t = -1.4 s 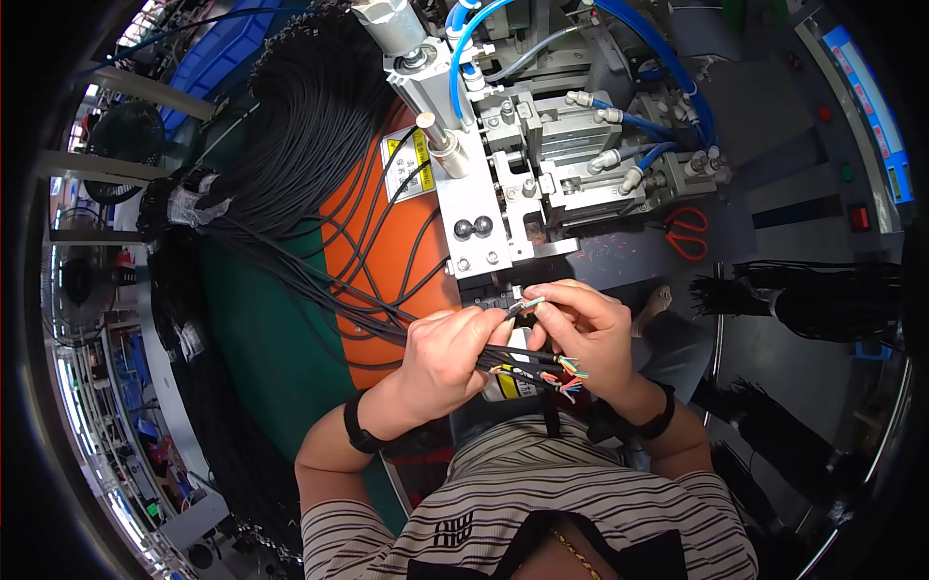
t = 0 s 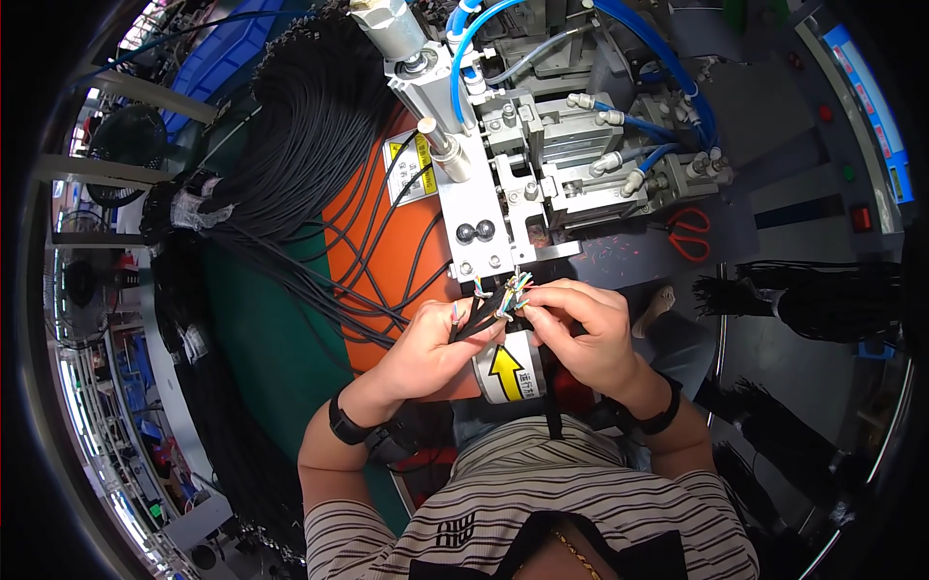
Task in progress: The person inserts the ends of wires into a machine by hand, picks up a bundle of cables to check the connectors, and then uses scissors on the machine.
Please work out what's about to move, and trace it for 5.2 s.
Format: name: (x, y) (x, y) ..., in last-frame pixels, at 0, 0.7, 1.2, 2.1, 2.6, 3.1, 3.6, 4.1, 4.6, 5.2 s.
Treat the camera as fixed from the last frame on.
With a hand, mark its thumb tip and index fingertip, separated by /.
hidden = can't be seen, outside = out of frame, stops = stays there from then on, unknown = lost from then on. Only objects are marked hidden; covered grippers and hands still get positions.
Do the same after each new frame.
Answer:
bunch of black cables with colored wire ends: (380, 326) (382, 323) (383, 327) (388, 327) (390, 326) (387, 326) (359, 333) (377, 338) (381, 331) (386, 332)
left hand: (492, 332)/(498, 334) (514, 343)/(500, 323) (511, 340)/(498, 326) (491, 351)/(516, 303) (496, 345)/(514, 301) (497, 336)/(513, 293) (448, 337)/(456, 299) (499, 351)/(508, 314) (503, 340)/(515, 313) (507, 350)/(520, 313)
right hand: (532, 310)/(525, 299) (523, 317)/(520, 307) (525, 313)/(527, 307) (535, 301)/(534, 292) (534, 295)/(535, 286) (533, 291)/(534, 285) (536, 305)/(535, 297) (537, 322)/(523, 308) (553, 300)/(529, 302) (537, 328)/(531, 307)

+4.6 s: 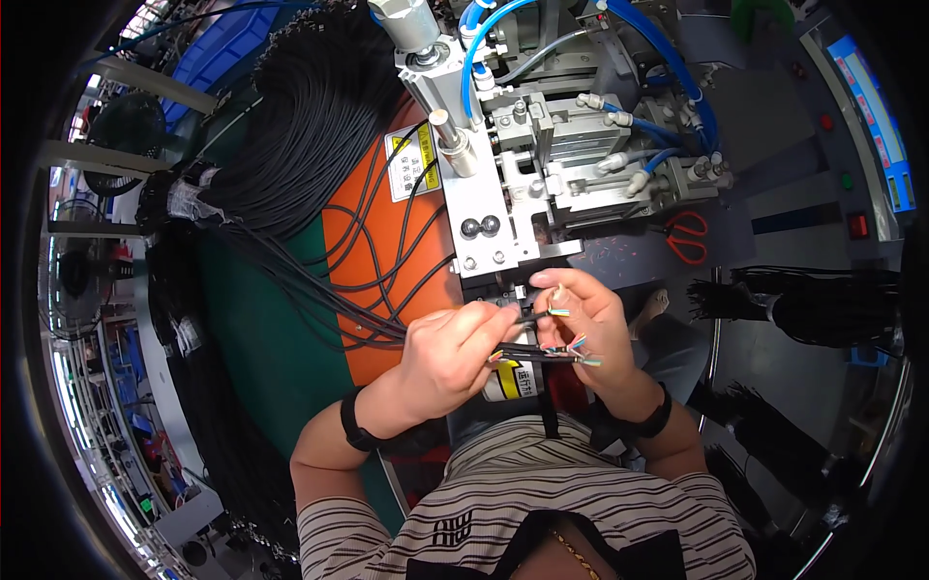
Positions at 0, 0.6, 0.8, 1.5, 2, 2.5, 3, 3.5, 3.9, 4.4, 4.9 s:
left hand: (503, 339)/(516, 311) (506, 348)/(521, 311) (502, 341)/(510, 306) (515, 340)/(519, 308) (516, 345)/(506, 312) (509, 335)/(505, 315) (495, 338)/(502, 302) (498, 342)/(511, 297) (502, 341)/(516, 296) (489, 333)/(504, 295) (480, 358)/(495, 335)
right hand: (554, 299)/(530, 301) (537, 327)/(532, 305) (538, 318)/(532, 298) (541, 315)/(536, 303) (534, 314)/(534, 303) (533, 314)/(528, 308) (536, 302)/(537, 295) (535, 296)/(536, 288) (536, 293)/(538, 282) (528, 293)/(536, 287) (529, 349)/(517, 319)

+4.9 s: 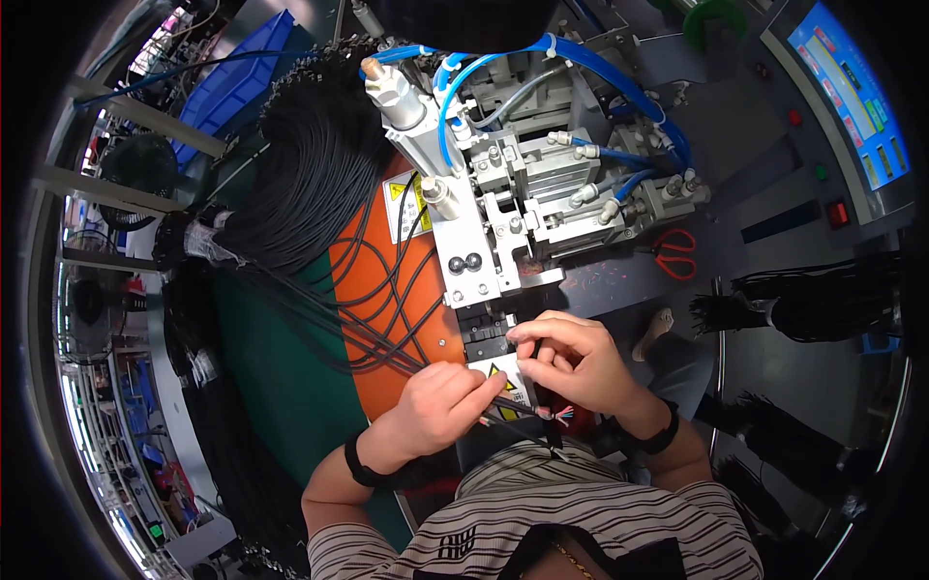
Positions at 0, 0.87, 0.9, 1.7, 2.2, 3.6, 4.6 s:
left hand: (480, 381)/(492, 358) (505, 375)/(507, 353) (507, 374)/(509, 350) (487, 350)/(499, 341) (510, 364)/(499, 348) (494, 370)/(512, 326) (496, 365)/(509, 320)
right hand: (524, 370)/(511, 343) (526, 365)/(513, 340) (522, 362)/(511, 337) (523, 333)/(515, 319) (517, 342)/(511, 334) (529, 321)/(529, 313) (528, 320)/(530, 314)

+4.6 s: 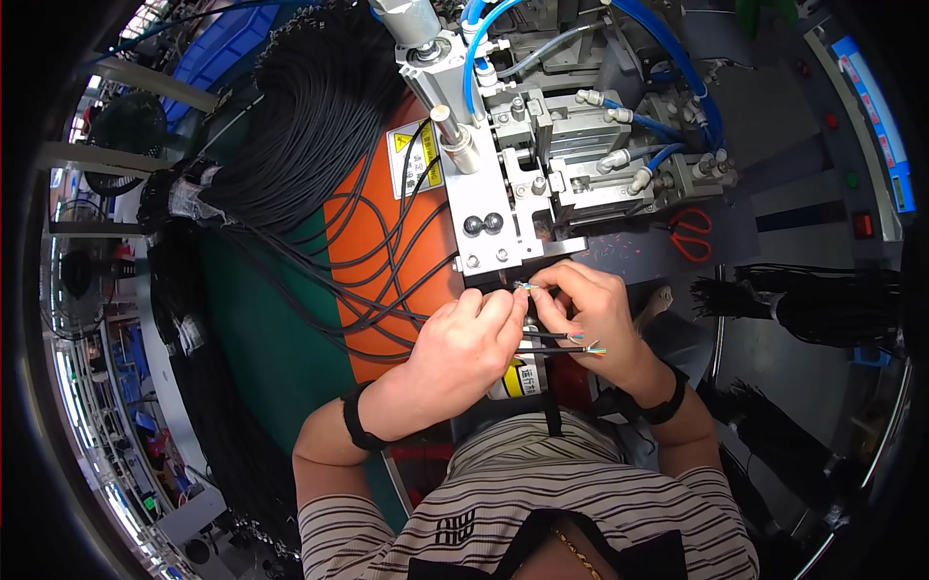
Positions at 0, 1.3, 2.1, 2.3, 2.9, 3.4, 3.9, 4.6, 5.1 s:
left hand: (500, 338)/(517, 290) (491, 335)/(509, 305) (505, 329)/(511, 309) (506, 327)/(510, 309) (510, 336)/(511, 321) (513, 333)/(506, 317) (509, 342)/(512, 310) (498, 341)/(520, 296) (504, 335)/(517, 292)
right hand: (537, 290)/(540, 285) (535, 316)/(527, 300) (538, 311)/(530, 294) (538, 310)/(528, 294) (536, 319)/(528, 310) (538, 312)/(536, 306) (537, 304)/(540, 298) (536, 290)/(536, 285) (539, 290)/(540, 278)

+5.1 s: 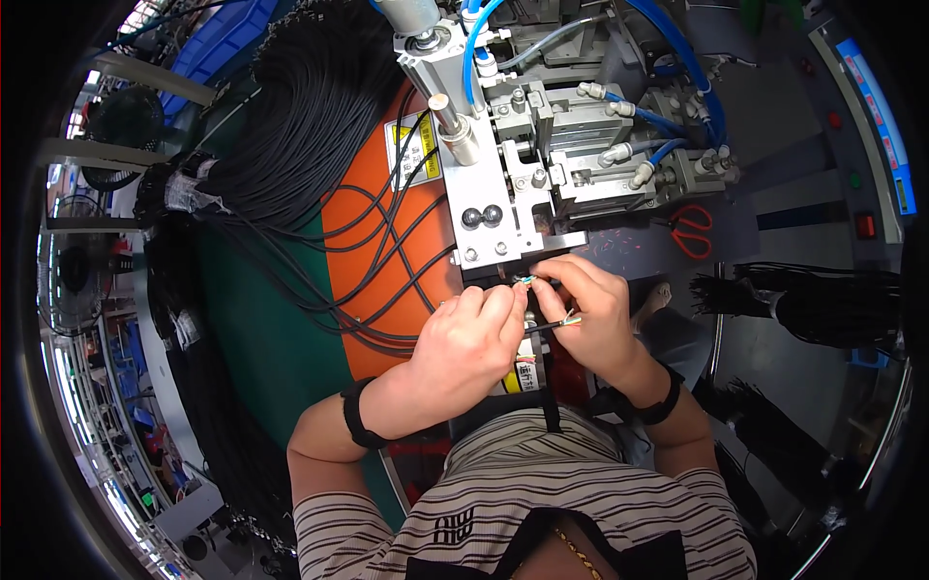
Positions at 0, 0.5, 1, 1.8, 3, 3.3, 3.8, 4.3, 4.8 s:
bunch of black cables with colored wire ends: (386, 338) (383, 336) (353, 312) (392, 346) (388, 348) (387, 347) (386, 351) (387, 353) (392, 356)
left hand: (502, 332)/(516, 288) (501, 331)/(516, 287) (447, 321)/(453, 281) (517, 322)/(518, 304) (512, 318)/(502, 314) (505, 313)/(502, 312) (502, 319)/(504, 295) (491, 335)/(511, 285) (501, 333)/(516, 287)
right hand: (538, 286)/(539, 274) (536, 282)/(539, 276) (539, 299)/(540, 286) (534, 305)/(529, 283) (527, 302)/(523, 292) (530, 298)/(529, 288) (538, 293)/(536, 288) (539, 291)/(539, 282) (538, 289)/(536, 279)

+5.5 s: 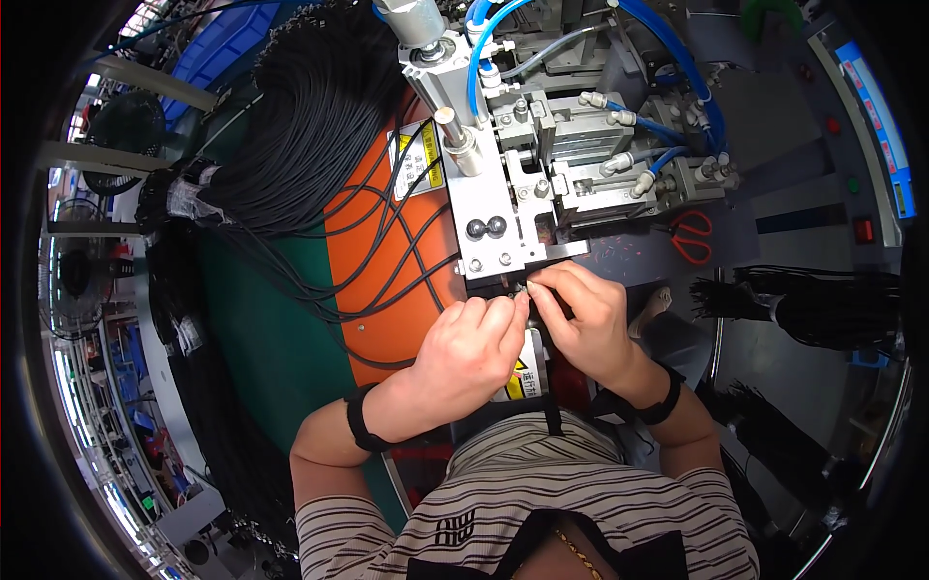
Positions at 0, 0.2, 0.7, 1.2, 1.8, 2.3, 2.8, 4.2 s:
bunch of black cables with colored wire ends: (396, 364) (396, 364) (396, 366) (373, 359) (385, 338) (403, 321) stops
left hand: (505, 339)/(518, 295) (505, 336)/(519, 295) (503, 340)/(527, 294) (475, 340)/(490, 297) (492, 329)/(495, 309) (513, 321)/(516, 311) (511, 317)/(518, 300) (516, 317)/(514, 320)
right hand: (536, 288)/(538, 279) (539, 288)/(541, 279) (547, 285)/(548, 278) (535, 291)/(541, 285) (508, 336)/(506, 313) (550, 293)/(530, 295) (533, 313)/(526, 294) (534, 308)/(530, 299)

